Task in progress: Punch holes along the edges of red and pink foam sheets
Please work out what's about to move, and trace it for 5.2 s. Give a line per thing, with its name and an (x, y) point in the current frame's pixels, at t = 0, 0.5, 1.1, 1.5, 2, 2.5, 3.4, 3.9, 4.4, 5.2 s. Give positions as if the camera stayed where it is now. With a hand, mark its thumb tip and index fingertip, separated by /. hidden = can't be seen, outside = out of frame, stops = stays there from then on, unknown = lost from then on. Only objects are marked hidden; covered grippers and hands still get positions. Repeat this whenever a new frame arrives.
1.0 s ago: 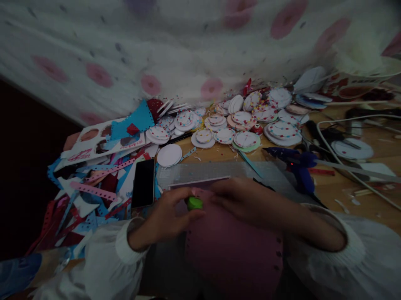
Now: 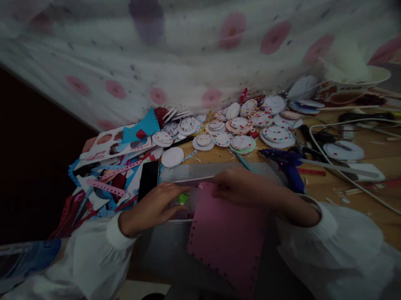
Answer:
pink foam sheet: (227, 236) (218, 229) (220, 231) (221, 233) (222, 237) (213, 240) (196, 246) (196, 246) (217, 254) (209, 261)
small green hole punch: (183, 199) (185, 194) (190, 200) (191, 200) (194, 202) (194, 200) (173, 220) (176, 222) (195, 209) (212, 217)
long black cutting tool: hidden hidden hidden hidden hidden hidden (260, 204) (267, 197) (239, 184) (239, 184)
left hand: (188, 207)/(195, 189) (185, 191)/(190, 192) (197, 210)/(196, 199) (199, 209)/(197, 204) (201, 208)/(199, 202) (202, 210)/(202, 201) (178, 234)/(180, 216) (182, 233)/(183, 217) (204, 221)/(204, 208) (206, 238)/(211, 210)
right hand: (218, 191)/(219, 199) (213, 188)/(220, 195) (211, 191)/(212, 198) (208, 193)/(208, 202) (198, 216)/(198, 191) unknown

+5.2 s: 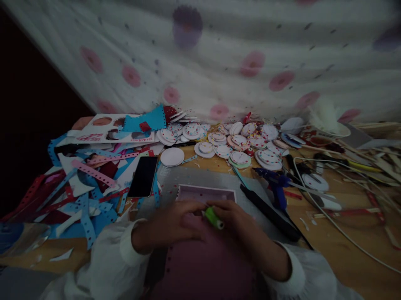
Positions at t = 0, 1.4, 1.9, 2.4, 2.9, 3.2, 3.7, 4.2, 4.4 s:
pink foam sheet: (210, 258) (202, 233) (200, 230) (199, 233) (199, 230) (197, 232) (195, 240) stops
small green hole punch: (214, 218) (208, 180) (202, 191) (203, 194) (202, 194) (204, 199) stops
left hand: (208, 237)/(213, 212) (197, 201)/(191, 205) (197, 202)/(191, 206) (197, 202)/(193, 206) (197, 201)/(193, 206) (196, 201)/(191, 205) stops
right hand: (215, 222)/(207, 210) (208, 180)/(201, 177) (201, 192)/(196, 192) (201, 197)/(195, 195) (201, 201)/(195, 197) (202, 211)/(196, 200) (202, 210)/(204, 210) (199, 211)/(202, 208) (199, 212)/(201, 210)

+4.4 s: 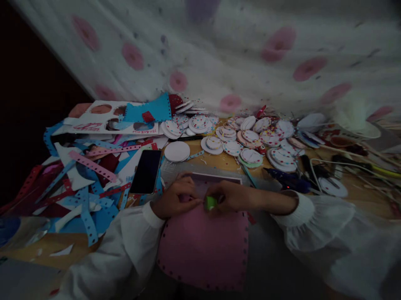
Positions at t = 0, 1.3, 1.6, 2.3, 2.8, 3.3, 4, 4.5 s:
pink foam sheet: (204, 245) (204, 243) (205, 246) (203, 247) (207, 241) (208, 206) (197, 247) (201, 258)
small green hole punch: (211, 203) (216, 204) (215, 205) (218, 194) (223, 183) (263, 189) (253, 220) (253, 215)
shallow white box: (211, 182) (211, 182) (211, 182) (211, 182) (211, 182) (216, 175) (210, 180) (210, 180)
left hand: (204, 201)/(196, 205) (202, 201)/(194, 206) (202, 201)/(194, 206) (201, 200)/(190, 205) (203, 200)/(193, 204) (202, 178)/(197, 180) (183, 214)/(185, 215) (195, 218)/(200, 220)
right hand: (209, 217)/(210, 213) (214, 216)/(214, 210) (214, 216)/(212, 210) (216, 203)/(220, 202) (223, 194)/(218, 182) (261, 208)/(258, 190) (251, 238)/(246, 221) (246, 221)/(240, 208)

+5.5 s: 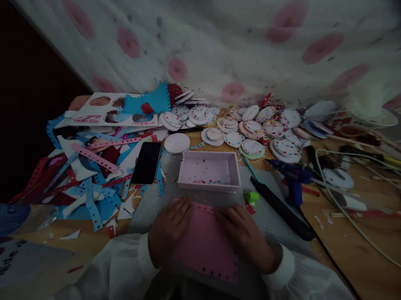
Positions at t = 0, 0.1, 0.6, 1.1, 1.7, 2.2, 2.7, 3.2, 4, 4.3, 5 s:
pink foam sheet: (206, 240) (205, 241) (205, 240) (201, 240) (206, 242) (194, 237) (188, 233) (183, 228) (179, 228) stops
shallow white box: (209, 171) (209, 171) (209, 171) (209, 171) (209, 171) (210, 167) (203, 161) stops
long black cutting tool: (283, 209) (283, 209) (283, 209) (283, 209) (283, 209) (283, 209) (283, 209) (282, 210) (264, 276) (255, 277) (252, 263)
left hand: (184, 220)/(194, 207) (185, 220)/(195, 206) (188, 217)/(197, 205) (186, 220)/(195, 206) (175, 221)/(187, 205) (174, 201)/(189, 196) (173, 197)/(188, 192) (194, 233)/(201, 208) (211, 237)/(195, 202) (207, 233)/(195, 201) (208, 224)/(190, 191)
right hand: (222, 224)/(213, 214) (221, 224)/(213, 216) (220, 222)/(213, 218) (215, 233)/(202, 215) (236, 246)/(228, 223) (227, 196)/(221, 186) (215, 174)/(213, 173) (289, 227)/(290, 215) outside/(276, 277) (267, 298)/(259, 274) (267, 280)/(257, 261)

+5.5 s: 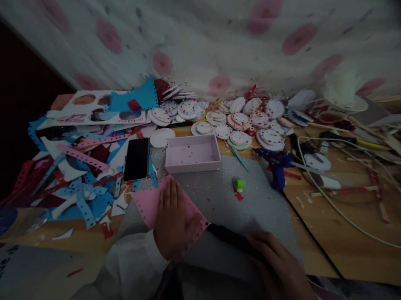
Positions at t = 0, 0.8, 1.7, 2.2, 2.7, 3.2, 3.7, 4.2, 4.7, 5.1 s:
pink foam sheet: (170, 217) (169, 216) (169, 217) (169, 216) (173, 221) stops
long black cutting tool: (239, 242) (239, 240) (237, 238) (237, 237) (240, 237) (250, 237) (251, 266) (247, 262) (244, 256) (232, 238)
left hand: (199, 213)/(181, 184) (202, 216)/(181, 184) (204, 217)/(181, 184) (204, 217)/(180, 184) (206, 227)/(184, 188) (199, 239)/(190, 192) (206, 235)/(190, 192) (205, 233)/(190, 192) (202, 229)/(191, 192) (204, 228)/(190, 192)
right hand: (253, 254)/(242, 237) (255, 255)/(245, 238) (254, 251)/(241, 235) (253, 251)/(242, 235) (254, 251)/(244, 234) (266, 254)/(260, 237) (267, 281)/(259, 260) (262, 278)/(253, 258) (255, 270)/(246, 251) (243, 250)/(235, 234)

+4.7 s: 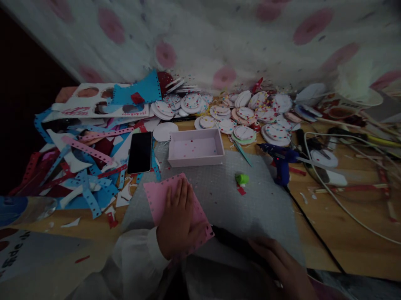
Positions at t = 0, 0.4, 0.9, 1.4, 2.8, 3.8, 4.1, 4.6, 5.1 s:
pink foam sheet: (177, 215) (178, 215) (178, 215) (178, 216) (176, 220) (188, 228) (195, 217) (194, 214) (195, 210)
small green hole punch: (242, 179) (242, 179) (242, 179) (242, 179) (242, 179) (218, 174) (238, 208) (243, 178) (219, 186)
shallow white box: (196, 147) (196, 147) (196, 147) (196, 147) (196, 147) (198, 152) (216, 172) (210, 165) (210, 165)
long black cutting tool: (246, 248) (234, 230) (219, 207) (207, 186) (272, 192) (276, 195) (276, 195) (276, 195) hidden
left hand: (204, 221)/(193, 186) (206, 220)/(193, 186) (206, 222)/(192, 187) (203, 220)/(191, 186) (77, 143)/(78, 128) (164, 205)/(166, 202) (175, 191)/(178, 196) (185, 184)/(172, 193) (188, 183)/(174, 188)
right hand: (255, 262)/(247, 244) (245, 243)/(237, 227) (231, 217)/(222, 205) (218, 196)/(211, 188) (274, 205)/(276, 194) (218, 180)/(209, 170) (239, 214)/(224, 198) (241, 191)/(229, 174) (226, 196)/(216, 190)

